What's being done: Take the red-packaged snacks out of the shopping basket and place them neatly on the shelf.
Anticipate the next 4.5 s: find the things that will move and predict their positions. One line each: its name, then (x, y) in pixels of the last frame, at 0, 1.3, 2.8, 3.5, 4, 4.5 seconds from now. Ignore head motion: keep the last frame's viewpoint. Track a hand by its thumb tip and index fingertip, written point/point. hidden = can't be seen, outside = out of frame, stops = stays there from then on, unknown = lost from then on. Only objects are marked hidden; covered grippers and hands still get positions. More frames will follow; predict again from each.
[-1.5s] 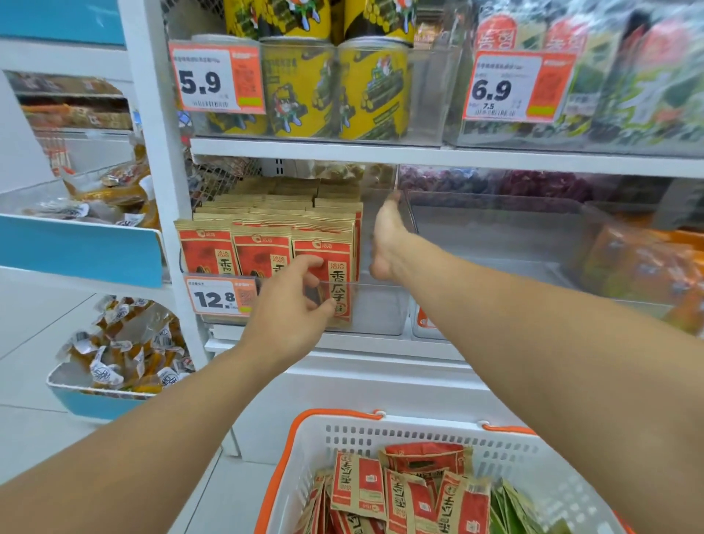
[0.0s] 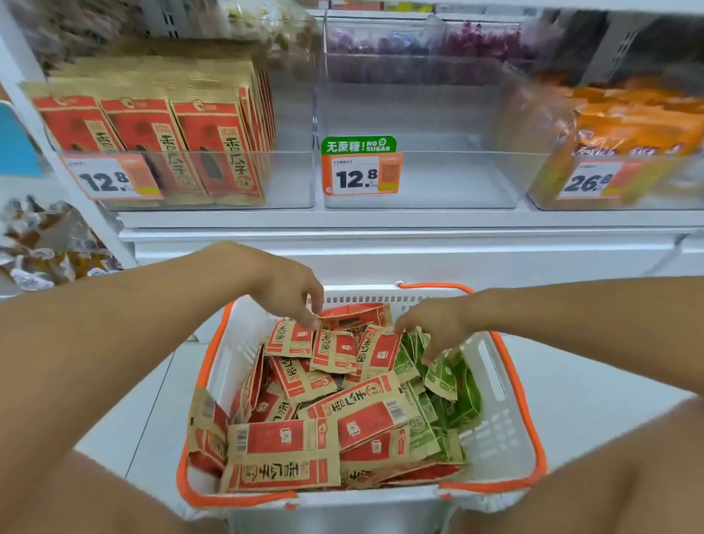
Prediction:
red sunflower seed packet: (377, 352) (338, 181) (290, 91) (279, 89) stops
left hand: (324, 327)/(320, 312) (314, 218)/(308, 205) (231, 170)/(211, 133) (278, 211)/(267, 195) (261, 308)/(255, 296) (265, 305)/(264, 289)
right hand: (425, 366)/(397, 333) (355, 185)/(359, 177) (306, 47)/(301, 48) (289, 63)/(303, 69) (387, 316)/(381, 308) (373, 281)/(378, 287)

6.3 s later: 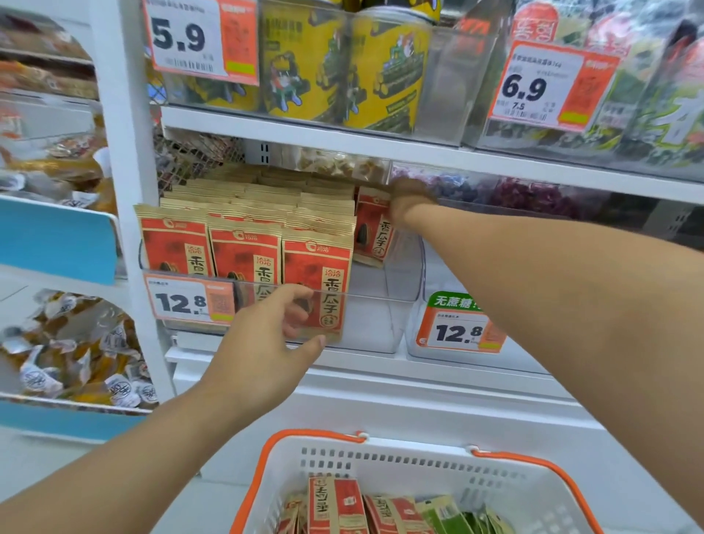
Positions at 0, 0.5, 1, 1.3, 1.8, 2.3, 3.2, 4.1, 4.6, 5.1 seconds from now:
red sunflower seed packet: (396, 515) (396, 515) (396, 515) (396, 515) (385, 517) (423, 370) (379, 243) (373, 237) (379, 243) (379, 243)
red sunflower seed packet: (336, 505) (336, 505) (336, 505) (336, 505) (336, 505) (336, 505) (336, 505) (336, 505) (331, 515) (361, 427)
left hand: (326, 332)/(318, 289) (342, 332)/(333, 300) (347, 330)/(337, 295) (364, 374)/(354, 354) (341, 506)/(325, 467) (415, 438)/(413, 409) (357, 324)/(350, 264) (355, 337)/(355, 312) (301, 514)/(286, 479) (316, 485)/(313, 407)

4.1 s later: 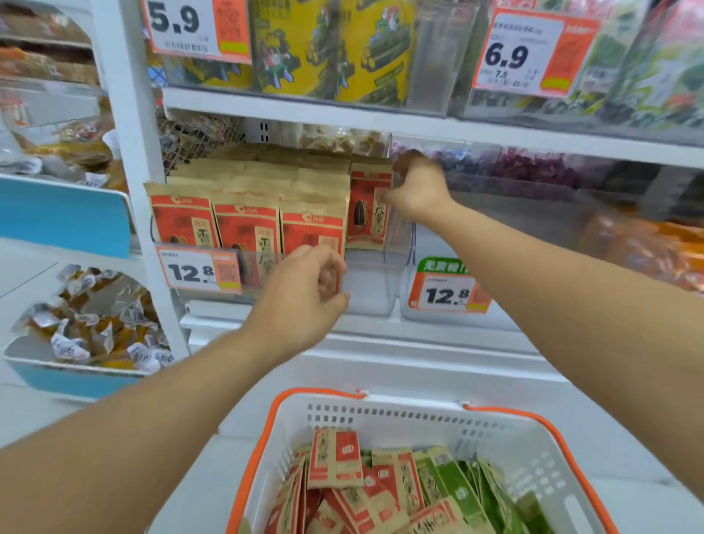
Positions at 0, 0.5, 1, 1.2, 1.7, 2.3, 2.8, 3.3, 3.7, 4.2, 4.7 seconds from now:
red sunflower seed packet: (336, 457) (334, 454) (358, 377) (389, 321) (414, 181) (371, 205) (370, 215) (372, 220) stops
red sunflower seed packet: (366, 502) (366, 502) (366, 502) (366, 502) (366, 502) (366, 502) (366, 502) (366, 502) (298, 473) (338, 429) (429, 265)
left hand: (349, 294)/(348, 271) (303, 442)/(291, 419) (316, 419)/(314, 359) (366, 387)/(363, 359) (364, 283)/(347, 239) (340, 280)/(333, 234) (338, 285)/(331, 246) (311, 422)/(297, 404) (278, 439)/(268, 425) (311, 453)/(316, 389) (423, 324)/(417, 301)
right hand: (379, 191)/(396, 174) (333, 497)/(334, 439) (371, 362)/(387, 385) (417, 309)/(408, 322) (460, 179)/(442, 174) (396, 183)/(393, 184) (394, 182)/(393, 172) (326, 326)/(329, 317) (277, 517)/(294, 433) (364, 389)/(350, 379) (452, 267)/(460, 259)

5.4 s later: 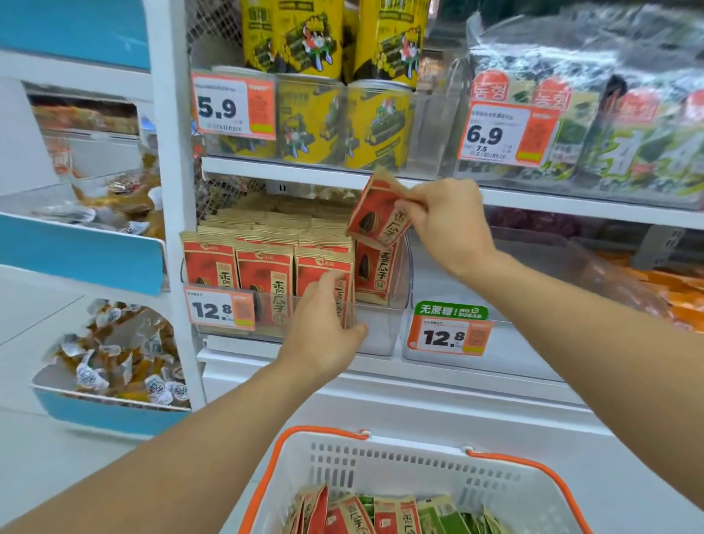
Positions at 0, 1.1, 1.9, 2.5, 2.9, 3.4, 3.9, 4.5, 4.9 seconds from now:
red sunflower seed packet: (382, 210) (384, 237) (379, 262) (377, 245) (377, 250) (377, 259) (370, 269) (378, 265) (378, 265)
left hand: (364, 319)/(342, 264) (349, 329)/(354, 274) (352, 333)/(361, 280) (322, 334)/(327, 282) (327, 335)/(334, 287) (330, 336)/(336, 288) (332, 342)/(337, 310) (328, 469)/(317, 443) (349, 478)/(338, 453)
right hand: (399, 202)/(411, 222) (399, 235)/(408, 239) (393, 236)/(391, 228) (361, 221)/(318, 261) (364, 301)/(358, 306) (366, 273)/(366, 272) (363, 268)/(362, 267) outside outside

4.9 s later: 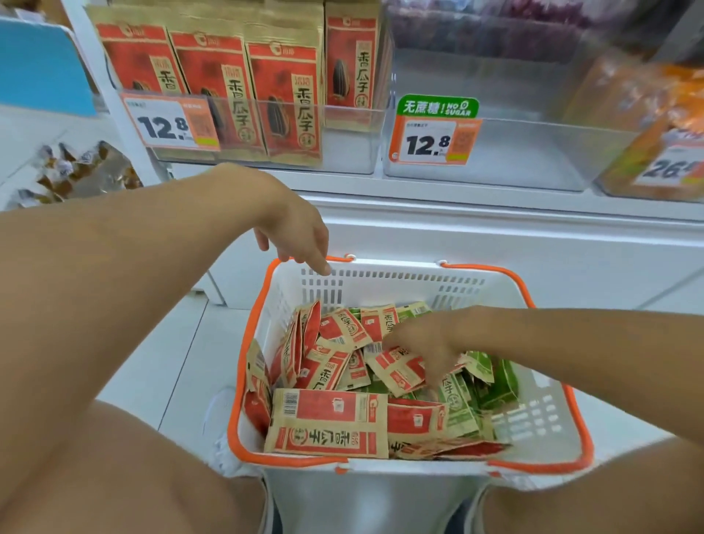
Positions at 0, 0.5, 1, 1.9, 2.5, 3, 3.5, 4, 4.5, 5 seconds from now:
red sunflower seed packet: (400, 367) (432, 92) outside (349, 64) (355, 48) (355, 48) (355, 48) hidden hidden hidden
red sunflower seed packet: (323, 367) (323, 367) (323, 367) (323, 367) (321, 366) (391, 188) outside (351, 67) (347, 72) (352, 65)
left hand: (334, 271)/(323, 260) (435, 147)/(431, 146) (343, 97)/(319, 15) (340, 167)/(331, 148) (323, 283)/(314, 275) (366, 234)/(369, 219) (329, 101)/(302, 45) (323, 116)/(306, 64) (333, 128)/(328, 90) (329, 180)/(319, 174)
right hand: (431, 391)/(386, 351) (491, 83)/(448, 64) outside (364, 36)/(374, 12) (353, 369)/(333, 355) (418, 136)/(425, 148) outside (370, 48)/(376, 40) (371, 76)/(375, 18) (336, 130)/(343, 119)

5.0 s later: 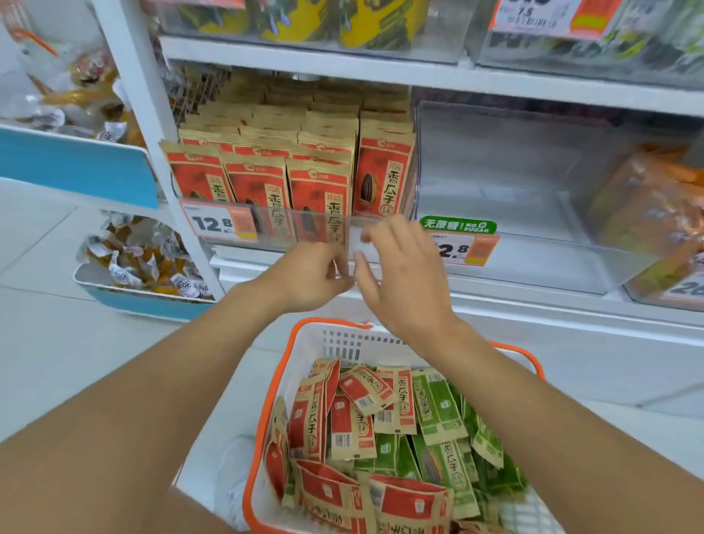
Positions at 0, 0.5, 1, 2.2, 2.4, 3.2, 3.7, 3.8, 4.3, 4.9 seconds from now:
red sunflower seed packet: (367, 389) (359, 381) (383, 256) (379, 184) (377, 181) (379, 187) stops
red sunflower seed packet: (396, 401) (396, 401) (396, 401) (396, 401) (396, 401) (396, 401) (396, 401) (388, 397) (405, 305) (427, 242)
left hand: (352, 279)/(344, 273) (329, 351)/(321, 338) (397, 313)/(402, 312) (336, 235)/(323, 187) (339, 233)/(328, 192) (323, 380)/(316, 361) (347, 362)/(342, 340) (350, 365)/(345, 344) (383, 328)/(355, 353) (408, 262)/(423, 231)
right hand: (360, 252)/(367, 239) (392, 406)/(370, 389) (432, 283)/(415, 286) (387, 166)/(399, 181) (384, 159)/(394, 159) (371, 443)/(366, 398) (410, 430)/(386, 386) (419, 431)/(377, 389) (447, 294)/(437, 305) (447, 250)/(444, 213)

